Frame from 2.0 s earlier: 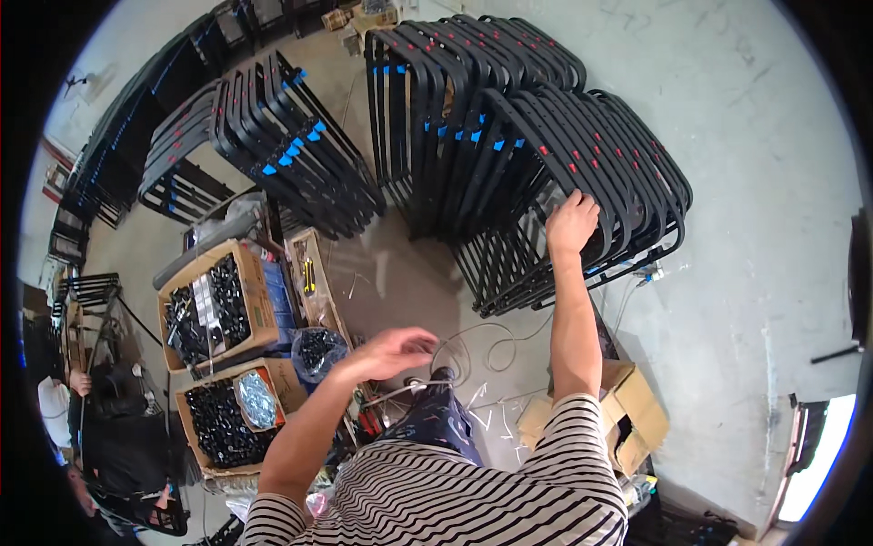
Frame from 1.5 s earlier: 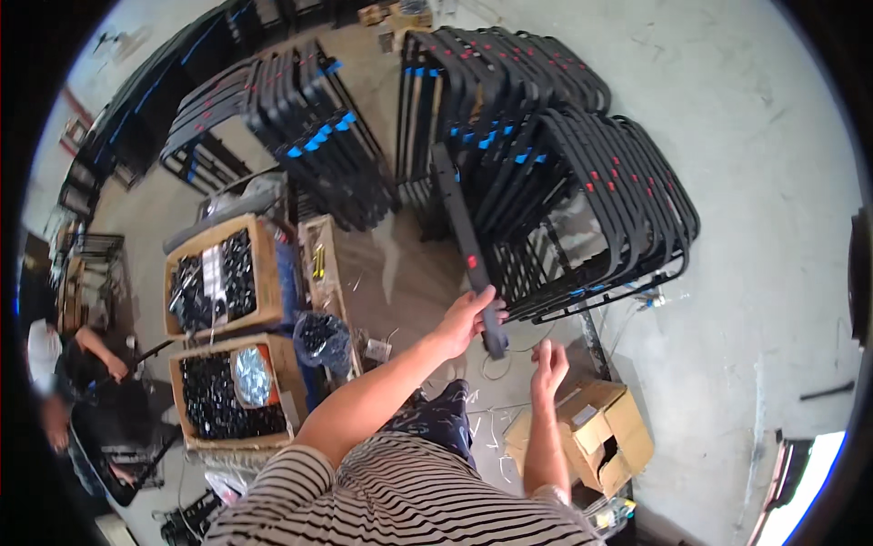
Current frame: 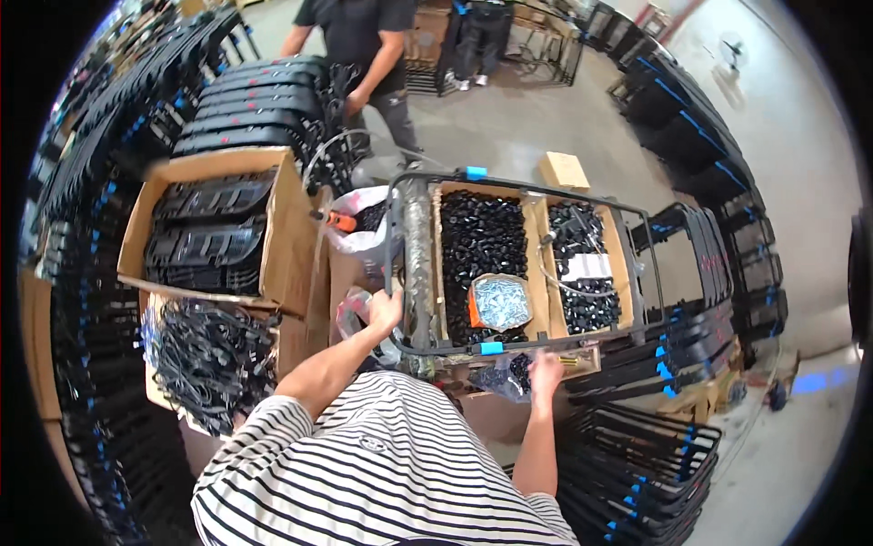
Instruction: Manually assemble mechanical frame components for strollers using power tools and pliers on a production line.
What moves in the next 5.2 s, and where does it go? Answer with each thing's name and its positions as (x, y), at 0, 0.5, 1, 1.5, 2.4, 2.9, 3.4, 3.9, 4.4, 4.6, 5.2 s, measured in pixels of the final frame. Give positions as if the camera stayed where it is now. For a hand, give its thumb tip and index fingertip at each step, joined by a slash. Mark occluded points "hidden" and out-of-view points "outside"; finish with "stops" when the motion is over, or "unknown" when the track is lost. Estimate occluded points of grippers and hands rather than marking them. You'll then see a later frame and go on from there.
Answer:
black power cord with colored wire ends: hidden hidden (187, 324) (244, 346) (553, 374) (573, 436) (554, 436) (537, 450) (448, 408) (429, 376) (431, 370)
left hand: (400, 289)/(392, 301) (332, 316)/(327, 316) (184, 307)/(183, 309) (226, 339)/(244, 338) (526, 391)/(509, 410) (549, 436)/(562, 417) (559, 437)/(575, 422) (522, 444)/(528, 437) (442, 400)/(445, 396) (428, 370)/(429, 360) (426, 362)/(428, 349)
right hand: (540, 351)/(534, 361) (469, 341)/(472, 347) (428, 336)/(434, 338) (389, 328)/(392, 326) (672, 304)/(654, 317) (629, 432)/(603, 439) (546, 437)/(531, 439) (544, 445)/(557, 439) (447, 412)/(442, 418) (431, 377)/(428, 385) (432, 368)/(428, 374)

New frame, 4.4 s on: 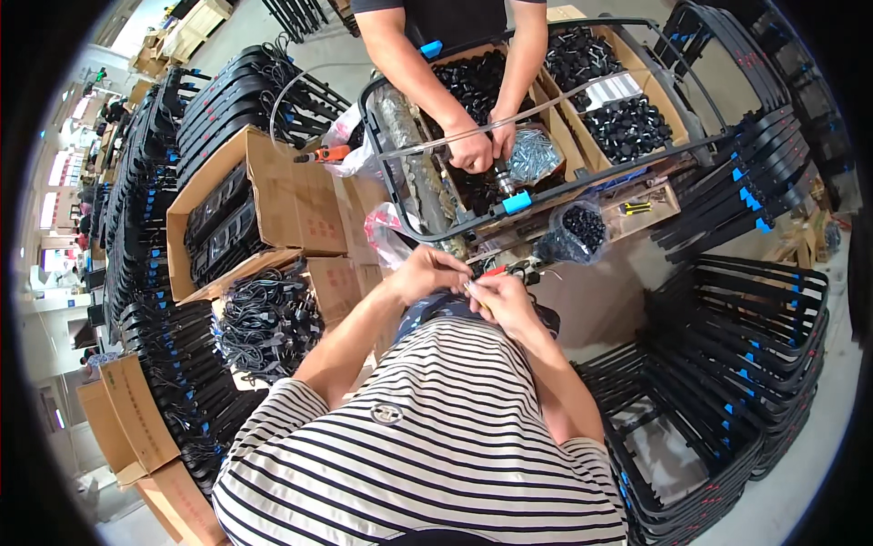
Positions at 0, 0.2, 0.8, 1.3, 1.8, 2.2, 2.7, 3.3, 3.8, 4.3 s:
black power cord with colored wire ends: (473, 285) (452, 257) (460, 251) (457, 250) (456, 246) (458, 246) (465, 244) (474, 258) (456, 233) (463, 245)
left hand: (462, 278)/(468, 273) (446, 250)/(447, 240) (449, 244)/(449, 229) (448, 244)/(450, 228) (450, 242)/(452, 225) (451, 238)/(454, 225) (453, 225)/(452, 221) (445, 201)/(442, 198) (415, 146)/(408, 151) (413, 214)/(414, 215)
right hand: (471, 290)/(469, 299) (457, 258)/(456, 267) (463, 249)/(461, 257) (459, 247)/(457, 258) (459, 244)/(460, 252) (458, 246)/(460, 251) (464, 252)/(470, 250) (490, 292)/(496, 288) (471, 266)/(475, 263) (465, 251)/(466, 248)

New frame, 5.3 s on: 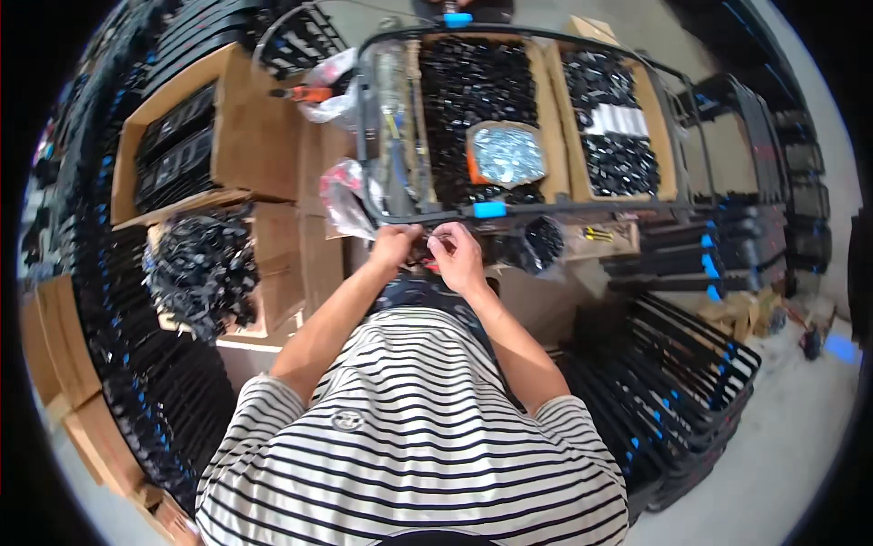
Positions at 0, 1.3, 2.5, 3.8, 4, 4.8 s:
black power cord with colored wire ends: (421, 243) (418, 252) (421, 260) stops
left hand: (418, 226)/(424, 237) (412, 244)/(413, 245) (419, 261)/(421, 262) (420, 245)/(425, 249) (422, 252)/(425, 249) (419, 259)/(419, 251)
right hand: (447, 235)/(448, 232) (484, 233)/(485, 233) (414, 240)/(422, 241) (431, 267)/(433, 258) stops

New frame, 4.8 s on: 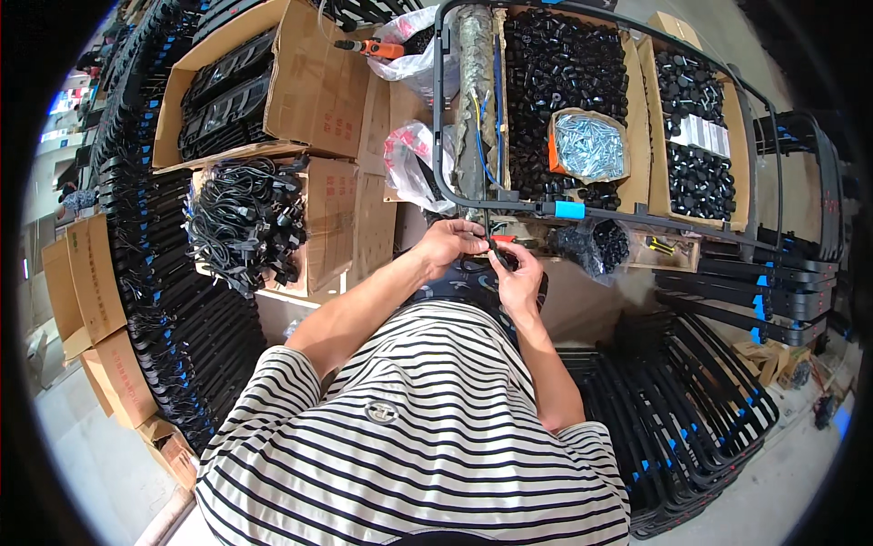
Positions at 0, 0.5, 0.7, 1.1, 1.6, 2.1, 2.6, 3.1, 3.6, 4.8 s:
black power cord with colored wire ends: (491, 248) (488, 252) (491, 247) (486, 232) (491, 228) (493, 228) (490, 238) stops
small black cord clip: (488, 242) (481, 243) (478, 241) (469, 238) (479, 236) (477, 233) (481, 232) (483, 228) (484, 230) (490, 229)
red-handled pliers: (502, 238) (502, 238) (502, 238) (502, 238) (511, 245) (519, 253) (491, 272) (499, 267) (499, 275) (497, 277)
right hand: (491, 254)/(497, 244) (502, 267)/(510, 253) (497, 270)/(495, 264) (484, 242)/(491, 249) (486, 219)/(497, 224) (511, 264)/(512, 263) (477, 305)/(476, 292) (503, 305)/(500, 291) (502, 311)/(499, 298) (503, 299)/(530, 269)

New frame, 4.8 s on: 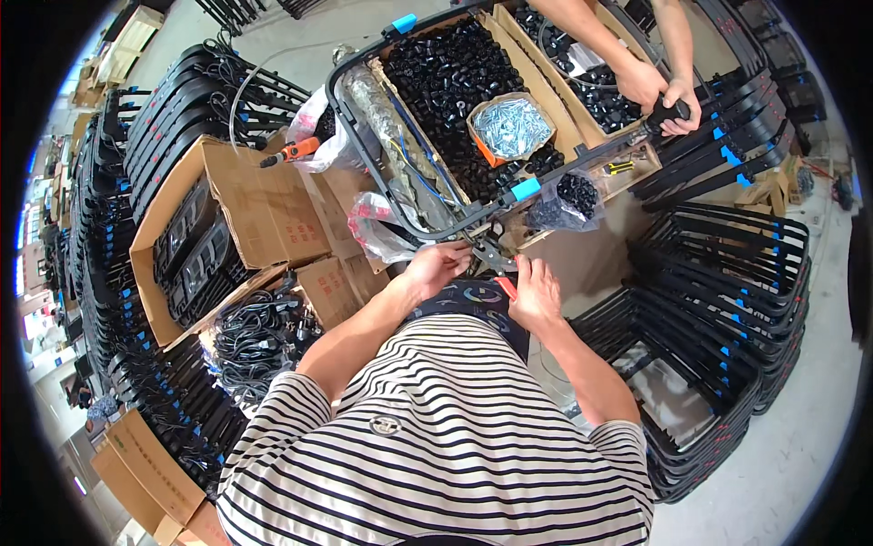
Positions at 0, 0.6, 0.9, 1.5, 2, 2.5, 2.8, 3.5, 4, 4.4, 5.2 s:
black power cord with colored wire ends: (477, 248) (478, 246) (478, 246) (478, 246) (478, 246) (478, 246) (478, 246) (498, 249) (475, 247) stops
red-handled pliers: (502, 277) (477, 271) (477, 268) (492, 253) (498, 263) (493, 263) (503, 276) (513, 284) (529, 257) (515, 265) (491, 264)
black vented plastic cover: hidden hidden hidden hidden hidden hidden hidden hidden hidden (211, 247) (140, 243)
left hand: (462, 250)/(464, 244) (454, 240)/(445, 229) (457, 238)/(443, 228) (459, 239)/(446, 229) (459, 240)/(449, 226) (461, 236)/(449, 223) (456, 243)/(439, 231) (516, 249)/(519, 245) (465, 250)/(463, 245) (234, 244)/(229, 239) (140, 266)/(147, 266)
right hand: (518, 292)/(524, 255) (485, 283)/(503, 256) (486, 281)/(501, 254) (499, 269)/(485, 259) (502, 280)/(486, 275) (499, 279)/(484, 272) (509, 293)/(490, 281) (521, 311)/(514, 300) (520, 271)/(517, 266) (507, 255)/(505, 259) (518, 260)/(521, 257)

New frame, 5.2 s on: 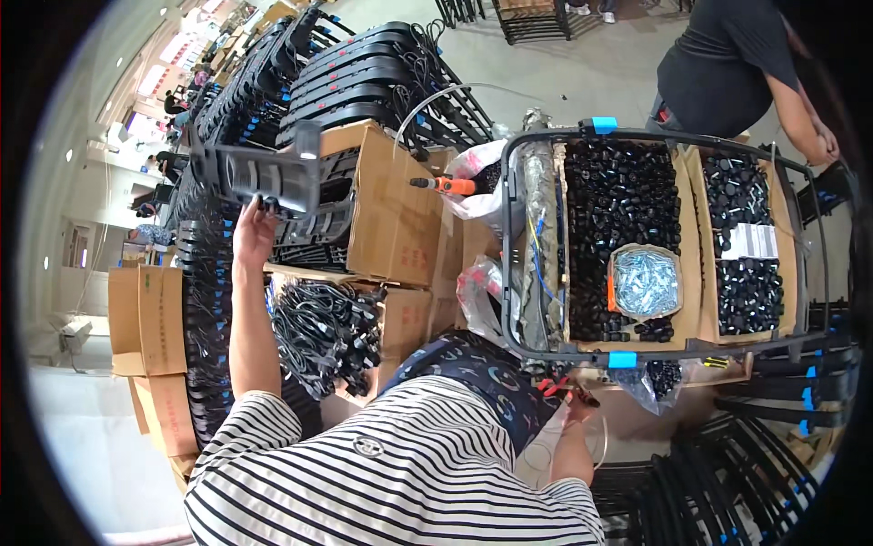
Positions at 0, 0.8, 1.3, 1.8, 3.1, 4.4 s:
black vented plastic cover: (266, 177) (532, 238) (541, 243) (530, 242) stops
orange pneumatic screwdriver: (581, 396) (628, 454) (611, 479) (619, 463) (622, 467) (605, 437)
handful of small black screws: hidden hidden hidden hidden (499, 327) (540, 342)
left hand: (256, 195)/(262, 199) (498, 190)/(517, 164) (516, 213)/(544, 195) (499, 223)/(515, 200) (499, 311)/(506, 313) (532, 326)/(541, 334)
right hand: (579, 389)/(583, 389) (653, 456)/(644, 446) (636, 477)/(629, 470) (636, 458)/(632, 454) (629, 450)/(628, 451) (627, 438)/(632, 404)

